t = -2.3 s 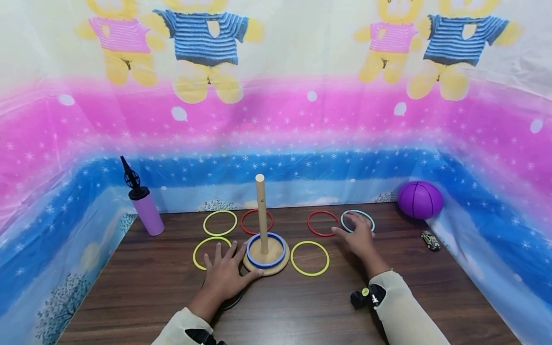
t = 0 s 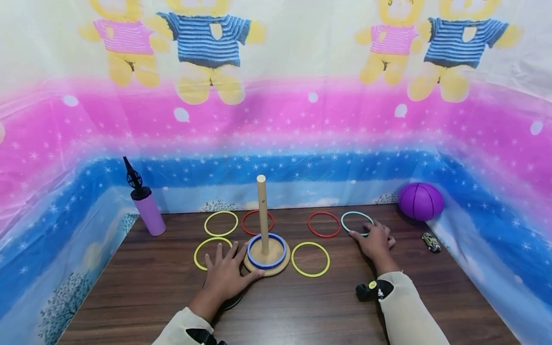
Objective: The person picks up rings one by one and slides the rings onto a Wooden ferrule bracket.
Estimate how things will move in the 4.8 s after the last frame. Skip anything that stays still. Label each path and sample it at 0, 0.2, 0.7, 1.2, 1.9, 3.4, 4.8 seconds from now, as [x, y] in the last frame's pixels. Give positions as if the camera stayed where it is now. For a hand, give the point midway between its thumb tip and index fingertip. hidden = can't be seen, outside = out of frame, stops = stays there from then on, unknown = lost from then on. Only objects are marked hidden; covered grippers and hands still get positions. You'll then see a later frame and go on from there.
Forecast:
light blue plastic ring: [357, 223] [357, 223] [354, 215] [349, 207] [325, 188] [274, 182] [266, 238]
right hand: [348, 225] [351, 224] [350, 218] [345, 212] [323, 193] [278, 188] [270, 237]

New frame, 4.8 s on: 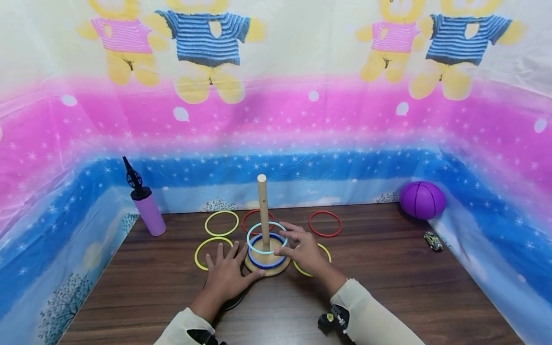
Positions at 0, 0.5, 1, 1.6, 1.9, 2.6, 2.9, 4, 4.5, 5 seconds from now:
right hand: [271, 237] [272, 241] [271, 245] [271, 247] [271, 248] [271, 246] [274, 244] [303, 226] [311, 222] [319, 221]

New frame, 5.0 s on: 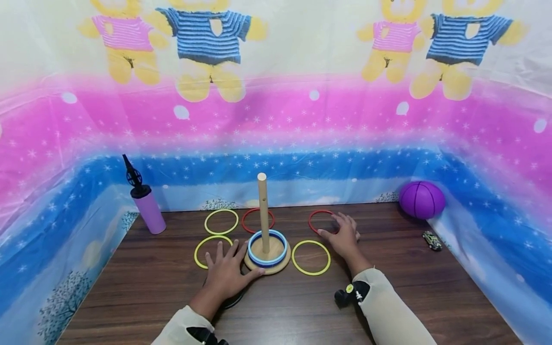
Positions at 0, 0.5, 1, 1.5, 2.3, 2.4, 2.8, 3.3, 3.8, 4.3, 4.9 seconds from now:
red plastic ring: [324, 223] [325, 223] [324, 223] [323, 222] [320, 217] [320, 216] [316, 211] [309, 204] [304, 194] [297, 183] [277, 181]
right hand: [318, 220] [318, 222] [319, 222] [319, 222] [317, 218] [317, 217] [314, 212] [309, 207] [304, 199] [297, 190] [282, 188]

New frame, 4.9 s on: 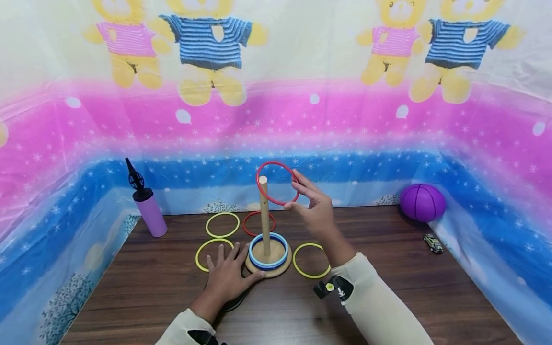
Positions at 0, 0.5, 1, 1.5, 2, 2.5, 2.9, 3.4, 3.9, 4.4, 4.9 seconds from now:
red plastic ring: [278, 183] [270, 201] [269, 219] [268, 231] [268, 238] [268, 244] stops
right hand: [283, 191] [275, 206] [274, 222] [272, 234] [272, 239] [273, 243] [272, 246] [271, 248] [271, 248] [272, 242] [276, 233]

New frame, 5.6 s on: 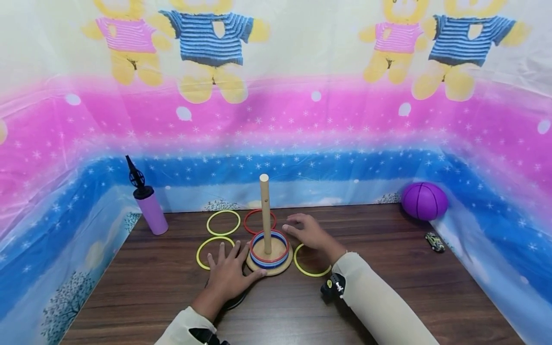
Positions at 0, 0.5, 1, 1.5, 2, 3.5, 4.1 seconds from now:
red plastic ring: [260, 221] [260, 221] [260, 221] [260, 221] [260, 221] [290, 220] [290, 220]

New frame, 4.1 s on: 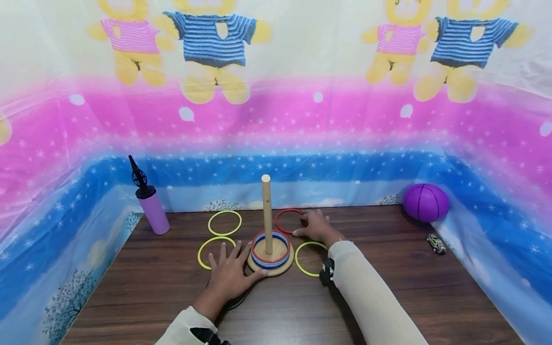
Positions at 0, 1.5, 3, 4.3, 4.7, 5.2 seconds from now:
red plastic ring: [292, 220] [296, 205] [282, 179] [275, 222] [272, 234] [271, 240]
right hand: [290, 221] [296, 208] [284, 188] [279, 226] [276, 235] [275, 241]

